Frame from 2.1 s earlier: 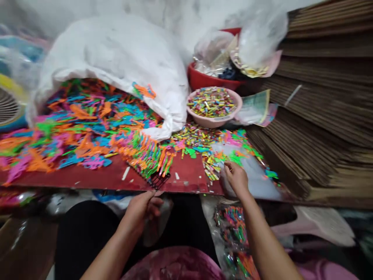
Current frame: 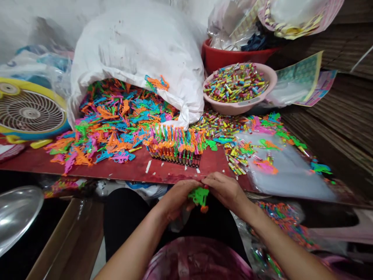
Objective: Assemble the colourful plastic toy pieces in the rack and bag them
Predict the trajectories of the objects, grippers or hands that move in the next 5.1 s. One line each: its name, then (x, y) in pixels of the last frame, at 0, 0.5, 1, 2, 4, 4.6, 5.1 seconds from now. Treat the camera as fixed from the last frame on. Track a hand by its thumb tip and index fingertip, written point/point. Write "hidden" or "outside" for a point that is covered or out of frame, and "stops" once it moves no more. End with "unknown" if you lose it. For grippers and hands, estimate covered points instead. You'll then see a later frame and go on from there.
black rack filled with colourful toys: (176, 146) (176, 146) (176, 149) (178, 149) hidden hidden (160, 142)
green toy gun with orange ring: (199, 198) (211, 150) (218, 156) (207, 157) hidden hidden hidden
left hand: (202, 181)/(204, 192) (151, 162)/(141, 148) (157, 165)/(152, 154) (156, 165)/(153, 155) unknown
right hand: (209, 186)/(201, 184) (200, 162)/(203, 167) (205, 166)/(210, 172) (200, 165)/(210, 173) (261, 150)/(259, 145) unknown

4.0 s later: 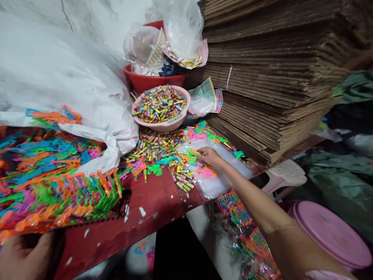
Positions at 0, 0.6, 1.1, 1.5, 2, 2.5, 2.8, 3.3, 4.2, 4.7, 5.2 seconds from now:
black rack filled with colourful toys: hidden hidden (75, 199) (74, 201) (64, 215) (69, 220) (88, 204) (95, 201) (77, 207) stops
green and orange toy gun: hidden hidden (208, 148) (190, 152) (135, 181) (133, 204) (128, 225) (112, 247) (111, 235) (104, 240) (104, 237)

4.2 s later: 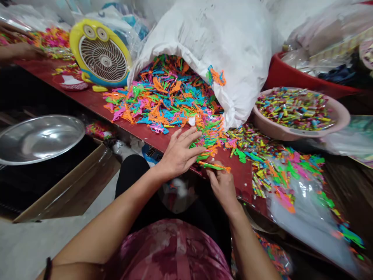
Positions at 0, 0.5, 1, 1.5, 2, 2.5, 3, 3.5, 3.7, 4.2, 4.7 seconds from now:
green and orange toy gun: (214, 166) (210, 164) (210, 163) (208, 161) (209, 163) (206, 162) hidden hidden hidden hidden hidden
left hand: (198, 154)/(206, 151) (199, 153)/(205, 150) (198, 154)/(204, 151) (198, 154)/(205, 151) (197, 154)/(204, 151) (196, 154)/(205, 153) (209, 164)/(214, 147) (207, 160)/(218, 147) (205, 164)/(216, 145) (206, 161)/(213, 157) (207, 159)/(211, 155)
right hand: (209, 168)/(205, 165) (204, 167)/(203, 167) (205, 167)/(205, 174) (204, 167)/(203, 169) (203, 167)/(204, 169) (202, 165)/(202, 166) unknown

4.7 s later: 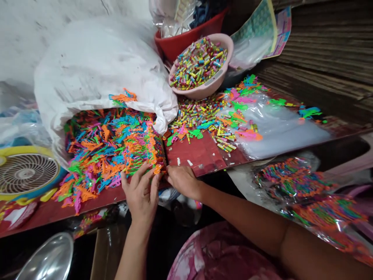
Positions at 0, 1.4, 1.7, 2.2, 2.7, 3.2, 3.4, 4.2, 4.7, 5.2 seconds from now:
black rack filled with colourful toys: (146, 153) (150, 145) (152, 147) (149, 153) (147, 155) (168, 149) (172, 142) (171, 143) (142, 161) (140, 164)
green and orange toy gun: hidden hidden hidden hidden hidden (189, 155) (186, 159) (173, 173) (164, 182) (151, 184)
left hand: (157, 176)/(157, 170) (159, 162)/(155, 166) (159, 160)/(157, 166) (123, 189)/(127, 187) (151, 177)/(148, 171) (181, 175)/(174, 167) (194, 172)/(180, 159) (186, 163)/(162, 155) (153, 180)/(150, 180) (161, 190)/(141, 185)
right hand: (169, 173)/(169, 172) (168, 167)/(164, 167) (168, 167)/(164, 168) (169, 163)/(164, 164) (175, 172)/(169, 169) (193, 169)/(182, 150) (199, 155)/(186, 142) (193, 146)/(191, 144) (168, 180)/(174, 183) (162, 184)/(164, 184)

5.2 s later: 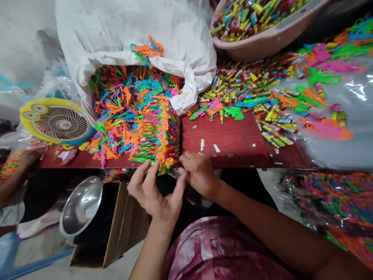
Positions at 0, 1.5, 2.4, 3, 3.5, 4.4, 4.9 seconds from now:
black rack filled with colourful toys: (159, 140) (159, 139) (160, 137) (160, 139) (157, 140) (195, 120) (197, 119)
left hand: (178, 175)/(157, 167) (146, 177)/(133, 165) (158, 153)/(153, 159) (154, 149)/(151, 156) unknown
right hand: (179, 166)/(182, 167) (185, 166)/(183, 168) (177, 160)/(174, 159) (179, 160)/(175, 159) (181, 168)/(180, 164) (340, 129)/(329, 123) outside/(355, 114)

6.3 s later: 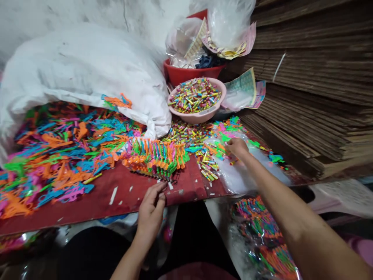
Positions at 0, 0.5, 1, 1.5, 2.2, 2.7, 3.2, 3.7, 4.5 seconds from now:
black rack filled with colourful toys: (154, 158) (154, 158) (155, 161) (157, 162) (157, 163) (156, 161) (155, 163) (155, 161) (138, 174)
green plastic toy gun: (224, 142) (213, 169) (192, 175) (189, 174) (186, 172) (182, 167) hidden hidden hidden
left hand: (165, 193)/(167, 185) (137, 184)/(127, 173) (137, 180)/(123, 164) (134, 182)/(126, 169) (134, 182)/(126, 169) (134, 181)/(126, 169) (134, 181)/(127, 170) (130, 188)/(120, 178) (150, 206)/(139, 193)
right hand: (225, 146)/(226, 149) (199, 175)/(199, 172) (178, 182)/(181, 187) unknown

